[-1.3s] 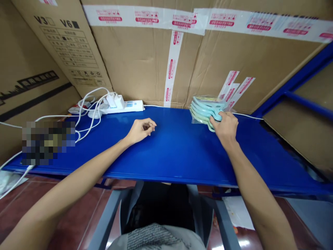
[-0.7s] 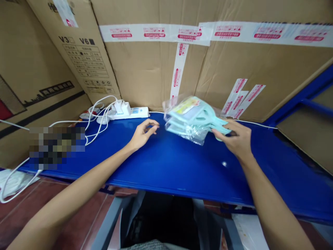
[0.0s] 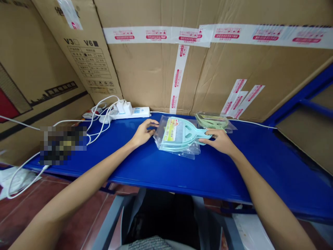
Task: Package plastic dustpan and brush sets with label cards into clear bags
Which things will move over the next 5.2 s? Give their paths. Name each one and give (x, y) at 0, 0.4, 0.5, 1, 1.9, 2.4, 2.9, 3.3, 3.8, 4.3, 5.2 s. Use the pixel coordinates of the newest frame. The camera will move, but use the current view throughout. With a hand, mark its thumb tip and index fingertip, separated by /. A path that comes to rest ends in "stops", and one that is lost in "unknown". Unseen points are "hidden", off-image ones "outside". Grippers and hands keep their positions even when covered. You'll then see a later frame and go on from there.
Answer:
stack of light blue dustpans: (181, 138) (179, 137) (179, 137) (181, 133) (183, 136) (182, 136) (182, 136) (182, 136) (182, 142) stops
bunch of light blue brushes: (186, 132) (185, 132) (184, 132) (186, 125) (187, 128) (187, 127) (187, 128) (188, 128) (188, 133) stops
stack of yellow-green label cards: (171, 130) (172, 128) (172, 128) (177, 119) (177, 122) (178, 122) (177, 122) (177, 122) (176, 128) stops
left hand: (156, 132)/(157, 125) (160, 135)/(157, 124) (161, 134)/(156, 124) (162, 139)/(161, 129) (163, 138)/(163, 129) (162, 137)/(165, 128) (159, 136)/(164, 129) (155, 132)/(159, 121) (160, 134)/(155, 131) (163, 143)/(165, 143) (163, 141)/(165, 144)
right hand: (198, 140)/(205, 143) (196, 148)/(206, 147) (196, 148)/(206, 147) (200, 144)/(204, 144) (202, 147)/(201, 144) (202, 148)/(202, 145) stops

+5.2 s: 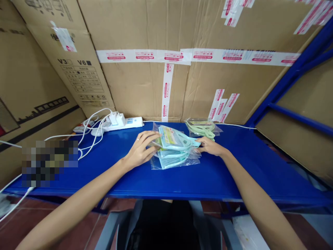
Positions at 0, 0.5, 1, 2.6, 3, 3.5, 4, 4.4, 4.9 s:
stack of light blue dustpans: (174, 149) (174, 155) (174, 155) (162, 134) (160, 134) stops
bunch of light blue brushes: (179, 139) (180, 144) (180, 143) (164, 127) (162, 128) stops
stack of clear plastic bags: (171, 148) (170, 153) (171, 154) (159, 133) (157, 133) stops
stack of yellow-green label cards: (168, 137) (168, 142) (165, 143) (138, 124) (170, 166) (164, 164) (166, 155) (164, 153) (168, 154)
left hand: (156, 149)/(157, 151) (157, 153)/(157, 156) (158, 155)/(157, 157) (136, 127)/(135, 118) (166, 172)/(172, 159) (153, 168)/(159, 158) (159, 157)/(164, 150) (160, 156)/(160, 151) (159, 150)/(161, 150)

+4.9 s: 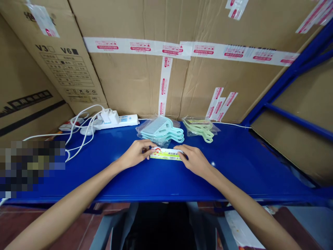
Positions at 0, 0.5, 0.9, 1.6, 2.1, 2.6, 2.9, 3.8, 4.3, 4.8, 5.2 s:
stack of light blue dustpans: (158, 131) (158, 131) (158, 131) (158, 131) (158, 131) (158, 131) (158, 131) (158, 131) (155, 132) (148, 132) (147, 133)
bunch of light blue brushes: (160, 125) (160, 125) (160, 125) (160, 125) (160, 125) (160, 125) (160, 125) (160, 125) (155, 127) (149, 127) (148, 128)
stack of clear plastic bags: (155, 130) (155, 130) (155, 130) (155, 130) (155, 130) (155, 130) (155, 130) (155, 130) (153, 130) (146, 130) (145, 131)
stack of yellow-green label cards: (165, 154) (163, 155) (163, 153) (165, 152) (165, 152) (165, 155) (168, 158) (223, 162) stops
left hand: (157, 150)/(158, 150) (158, 152)/(159, 152) (160, 159)/(158, 146) (157, 148)/(159, 148) (155, 147)/(157, 149) (160, 151)/(158, 149) (161, 153)/(161, 151) (168, 154)/(170, 151) (148, 150)/(152, 146) (141, 153)/(145, 148) (141, 152)/(145, 147)
right hand: (179, 152)/(172, 150) (168, 162)/(165, 154) (169, 158)/(167, 153) (171, 155)/(169, 154) (178, 151)/(174, 150) (172, 157)/(170, 155) (174, 162)/(176, 159) (190, 132)/(187, 131) (177, 141)/(172, 139) (171, 144)/(168, 143) (169, 141)/(166, 137)

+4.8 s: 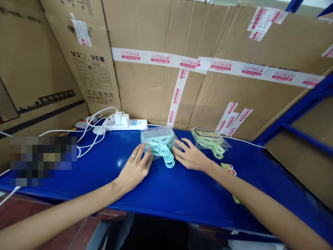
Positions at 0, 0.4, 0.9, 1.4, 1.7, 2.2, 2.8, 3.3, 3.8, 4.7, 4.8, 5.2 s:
stack of light blue dustpans: (158, 141) (157, 142) (158, 143) (165, 141) (168, 140) (166, 146) stops
bunch of light blue brushes: (158, 135) (157, 136) (159, 137) (161, 136) (163, 135) stops
stack of clear plastic bags: (157, 140) (156, 141) (158, 142) (165, 140) (169, 138) (176, 170) (174, 190) (174, 172) (129, 147) (121, 162) (120, 162) (116, 168)
left hand: (147, 162)/(152, 157) (148, 160)/(152, 155) (143, 157)/(150, 153) (152, 132)/(154, 134) (155, 127)/(155, 127) (147, 180)/(157, 177) (148, 207)/(165, 195) (160, 187)/(172, 179) (101, 181)/(103, 179) (98, 192)/(103, 177) (97, 195)/(102, 177) (89, 203)/(91, 183)
right hand: (178, 156)/(174, 154) (176, 152)/(173, 147) (177, 151)/(174, 145) (185, 138)/(186, 141) (190, 128)/(191, 132) (204, 177)/(198, 173) (198, 207)/(191, 212) (200, 174)/(190, 169) (151, 172)/(150, 163) (140, 179)/(140, 174) (140, 179)/(138, 172) (139, 183)/(136, 171)

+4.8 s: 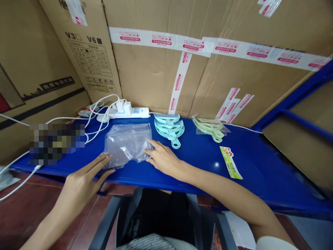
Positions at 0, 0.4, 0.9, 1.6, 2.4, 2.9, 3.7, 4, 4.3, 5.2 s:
bunch of light blue brushes: (168, 121) (168, 121) (168, 121) (168, 121) (166, 121) (167, 120) (166, 121) (167, 112) (169, 123) (174, 99)
stack of clear plastic bags: (129, 144) (126, 149) (124, 142) (127, 136) (134, 132) (125, 131) (117, 132) stops
left hand: (112, 171)/(113, 157) (106, 177)/(105, 161) (109, 166)/(109, 160) (113, 152)/(123, 146) (136, 148)/(153, 140) (138, 150)/(150, 137) (166, 134)/(165, 135) (166, 134)/(165, 135) (165, 133)/(165, 136) (159, 131)/(163, 130)
right hand: (147, 160)/(145, 154) (147, 163)/(143, 153) (143, 155)/(141, 150) (145, 150)/(142, 150) (175, 123)/(170, 122) (169, 129)/(167, 125) (169, 125)/(169, 124) (170, 121)/(171, 117) (168, 133)/(171, 133) (179, 115)/(179, 111)

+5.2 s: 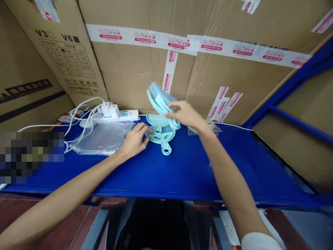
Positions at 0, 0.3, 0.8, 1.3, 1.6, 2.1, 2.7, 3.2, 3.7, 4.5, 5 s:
stack of light blue dustpans: (161, 130) (161, 129) (162, 119) (162, 119) (162, 119) (162, 119) (175, 126) (182, 135) (181, 119) (157, 118) (152, 117)
bunch of light blue brushes: (161, 99) (159, 109) (160, 132) (158, 142) (161, 103) (168, 120) (206, 95) (202, 105) (211, 102) (177, 122) (176, 120)
left hand: (148, 134)/(152, 132) (148, 138)/(153, 139) (138, 125)/(141, 126) (130, 121)/(133, 122) (135, 125)/(138, 125) (144, 133)/(147, 133) (183, 157)/(184, 148) (160, 156)/(161, 152) (158, 137)/(159, 137) (157, 134)/(154, 134) (156, 133)/(150, 131)
right hand: (166, 115)/(167, 112) (162, 120)/(161, 115) (161, 149)/(161, 143) (166, 162)/(163, 154) (181, 133)/(176, 130) (169, 130)/(174, 131) (196, 115)/(201, 118) (195, 120)/(196, 120) (200, 118)/(202, 117) (175, 135)/(176, 132) (169, 127)/(172, 126)

